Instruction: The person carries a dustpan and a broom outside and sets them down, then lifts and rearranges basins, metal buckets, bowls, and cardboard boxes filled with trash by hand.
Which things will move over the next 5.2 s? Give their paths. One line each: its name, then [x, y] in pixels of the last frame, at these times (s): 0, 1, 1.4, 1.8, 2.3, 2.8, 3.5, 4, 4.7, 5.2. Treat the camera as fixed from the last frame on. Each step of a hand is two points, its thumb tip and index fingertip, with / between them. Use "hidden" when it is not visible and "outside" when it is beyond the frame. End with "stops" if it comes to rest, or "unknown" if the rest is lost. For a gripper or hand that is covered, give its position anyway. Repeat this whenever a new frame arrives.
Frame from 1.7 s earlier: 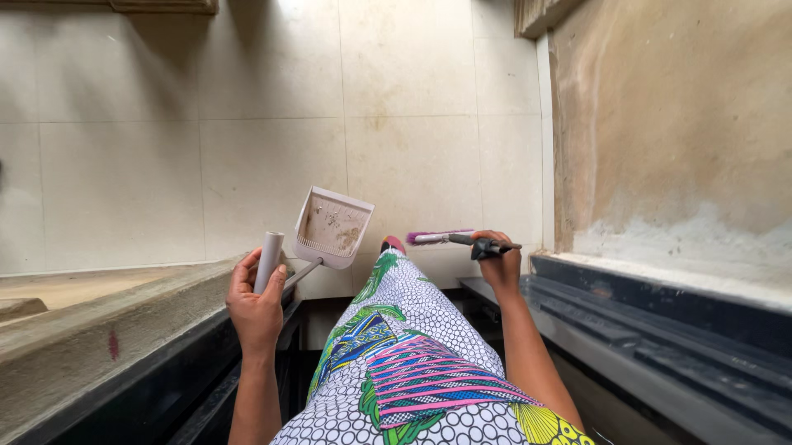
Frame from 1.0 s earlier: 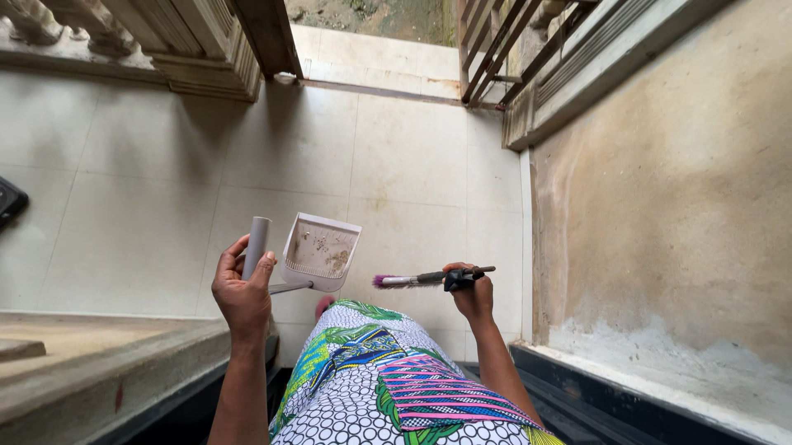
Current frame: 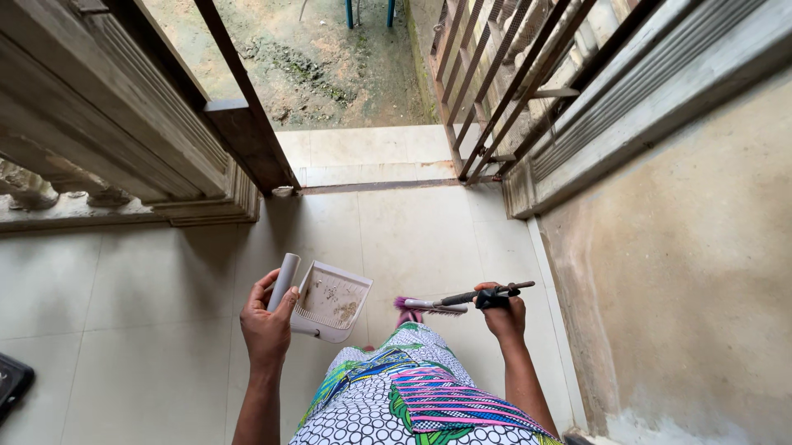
long-handled pale dustpan: [329, 302] [334, 268] [332, 270] [321, 260] [299, 258] [306, 151] [370, 48] [322, 31] [253, 43] [216, 36]
broom with purple bristles: [455, 299] [449, 295] [446, 281] [438, 278] [420, 261] [416, 180] [423, 72] [338, 29] [299, 55] [267, 51]
left hand: [294, 287]/[282, 270] [293, 249]/[281, 232] [301, 243]/[290, 222] [287, 241]/[275, 220] [263, 232]/[243, 214] [265, 131]/[242, 112] [338, 35]/[316, 16] [304, 36]/[274, 31] [235, 57]/[198, 53] [196, 48]/[154, 42]
right hand: [476, 298]/[478, 291] [465, 293]/[467, 286] [463, 275]/[465, 268] [457, 274]/[459, 266] [436, 252]/[435, 244] [434, 178]/[432, 170] [431, 53]/[428, 49] [344, 14]/[336, 11] [297, 41]/[290, 41] [270, 39]/[261, 38]

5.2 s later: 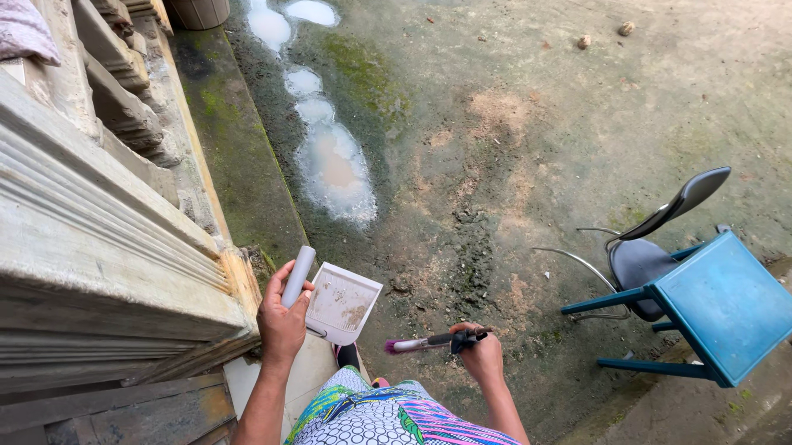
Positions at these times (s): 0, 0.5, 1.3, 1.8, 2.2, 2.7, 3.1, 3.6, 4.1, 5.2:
long-handled pale dustpan: [340, 304] [339, 276] [361, 276] [390, 277] [426, 271] [458, 215] [448, 167] [458, 76] outside outside
broom with purple bristles: [438, 339] [432, 307] [454, 317] [470, 335] [497, 339] [517, 310] [516, 248] [518, 154] [511, 82] outside
left hand: [308, 293]/[295, 263] [306, 269]/[293, 240] [317, 298]/[300, 261] [344, 280]/[331, 240] [378, 250]/[366, 210] [406, 199]/[397, 159] [418, 148]/[410, 112] [430, 64]/[420, 32] outside outside
right hand: [456, 340]/[453, 330] [454, 311]/[448, 301] [465, 314]/[464, 305] [479, 331]/[478, 320] [515, 335]/[510, 326] [533, 294]/[530, 287] [531, 241]/[527, 233] [537, 150]/[532, 143] [526, 70]/[522, 69] outside

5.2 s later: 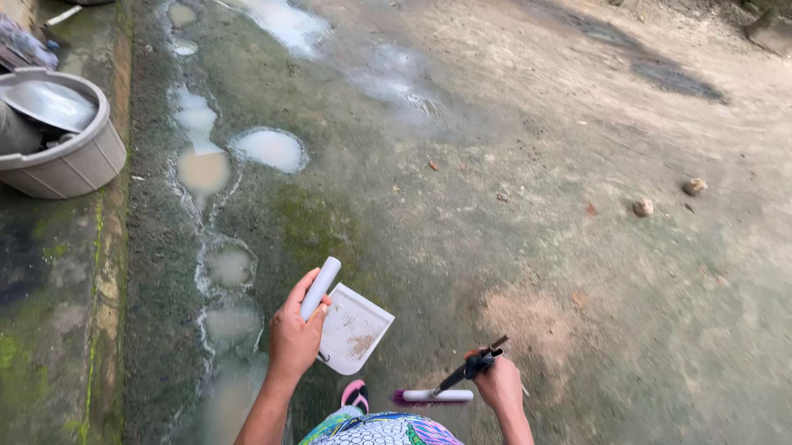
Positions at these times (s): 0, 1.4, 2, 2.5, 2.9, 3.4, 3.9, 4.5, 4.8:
long-handled pale dustpan: [351, 329] [376, 76] [352, 16] outside outside outside outside outside outside
broom with purple bristles: [454, 377] [450, 144] [428, 89] [424, 29] outside outside outside outside outside
left hand: [323, 306]/[315, 271] [344, 71]/[330, 49] [333, 8]/outside outside outside outside outside outside outside
right hand: [470, 367]/[469, 355] [464, 137]/[459, 134] [436, 78]/[434, 77] [436, 17]/[432, 17] outside outside outside outside outside

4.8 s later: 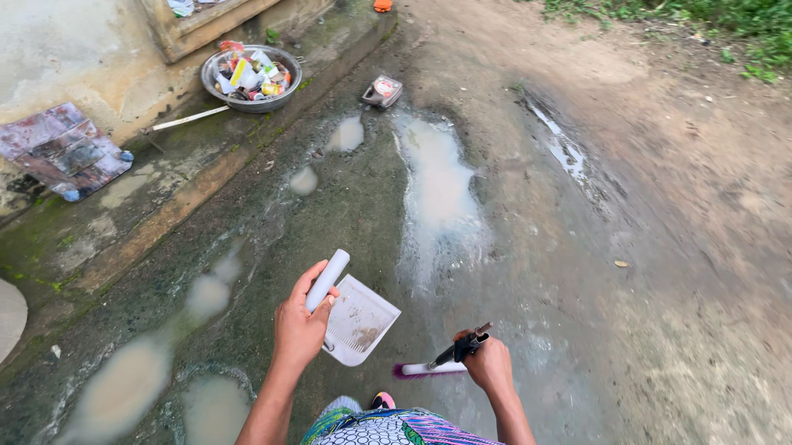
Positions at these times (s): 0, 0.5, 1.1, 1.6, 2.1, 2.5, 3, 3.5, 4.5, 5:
long-handled pale dustpan: [359, 321] [388, 213] [377, 107] [367, 54] [347, 11] outside outside outside outside outside
broom with purple bristles: [445, 355] [457, 267] [439, 172] [432, 122] [409, 72] [391, 37] [369, 20] outside outside outside
left hand: [330, 301]/[323, 265] [358, 201]/[349, 170] [360, 100]/[355, 73] [349, 48]/[342, 22] [328, 14]/outside outside outside outside outside outside
right hand: [464, 348]/[458, 338] [474, 256]/[468, 251] [457, 164]/[451, 161] [442, 113]/[440, 110] [421, 64]/[417, 64] [403, 30]/[399, 31] [376, 13]/[375, 12] outside outside outside

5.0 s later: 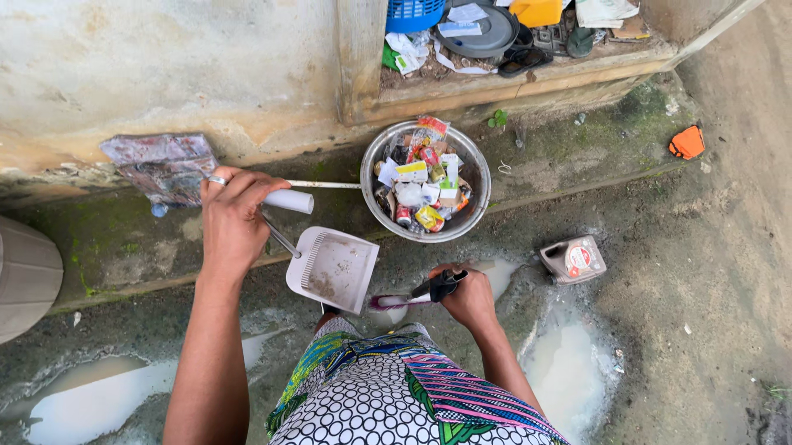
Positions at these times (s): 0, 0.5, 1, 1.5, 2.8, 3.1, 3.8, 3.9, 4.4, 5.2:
long-handled pale dustpan: [332, 268] [326, 252] [328, 231] [318, 229] [295, 207] [295, 208] [302, 212] [308, 215] [314, 223] [366, 242]
broom with purple bristles: [422, 290] [415, 276] [411, 268] [378, 258] [330, 207] [313, 179] [218, 168] [221, 173] [262, 215] [262, 215]
left hand: [256, 205]/[286, 186] [258, 194]/[280, 182] [265, 205]/[283, 181] [270, 206]/[282, 164] [278, 205]/[268, 154] [278, 207]/[272, 157] [284, 212]/[250, 157] [283, 212]/[238, 163] [295, 220]/[228, 194] [369, 264]/[336, 242]
right hand: [440, 283]/[434, 273] [437, 282]/[428, 269] [429, 276]/[424, 263] [395, 257]/[384, 243] [326, 200]/[325, 186] [316, 195]/[313, 169] [327, 218]/[323, 204] [331, 224]/[328, 211] [352, 240]/[349, 228] [441, 281]/[437, 269]

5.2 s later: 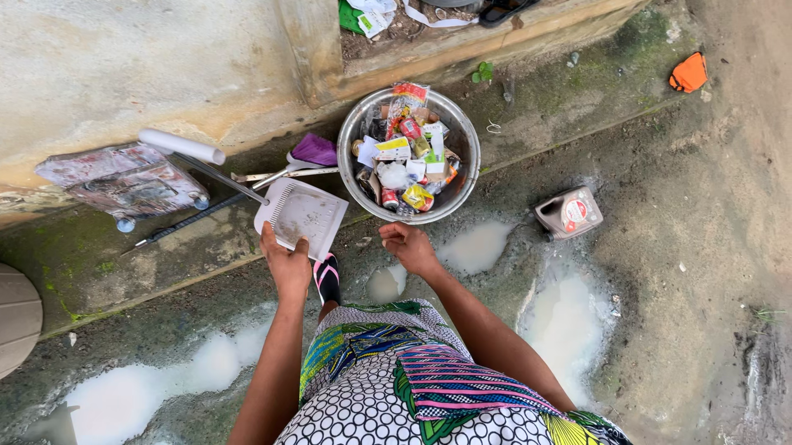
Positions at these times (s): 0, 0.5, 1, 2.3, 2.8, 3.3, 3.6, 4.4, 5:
long-handled pale dustpan: [298, 216] [332, 193] [350, 177] [413, 115] stops
metal basin filled with trash: [408, 155] [408, 155] [408, 155] [457, 126] [459, 132] [466, 144] [487, 166] [559, 106] outside
left hand: [304, 239]/[266, 222] [364, 215]/[340, 196] [408, 169]/[392, 150] [413, 103]/[397, 93] [415, 95]/[395, 88] [416, 98]/[400, 96] [430, 121]/[418, 116] [494, 30]/[484, 21] outside
right hand: [385, 244]/[383, 232] [459, 223]/[456, 214] [493, 186]/[492, 177] [519, 172]/[528, 172] [523, 163]/[527, 162] [537, 174]/[537, 172] [563, 187]/[562, 185] [655, 148]/[655, 149] outside

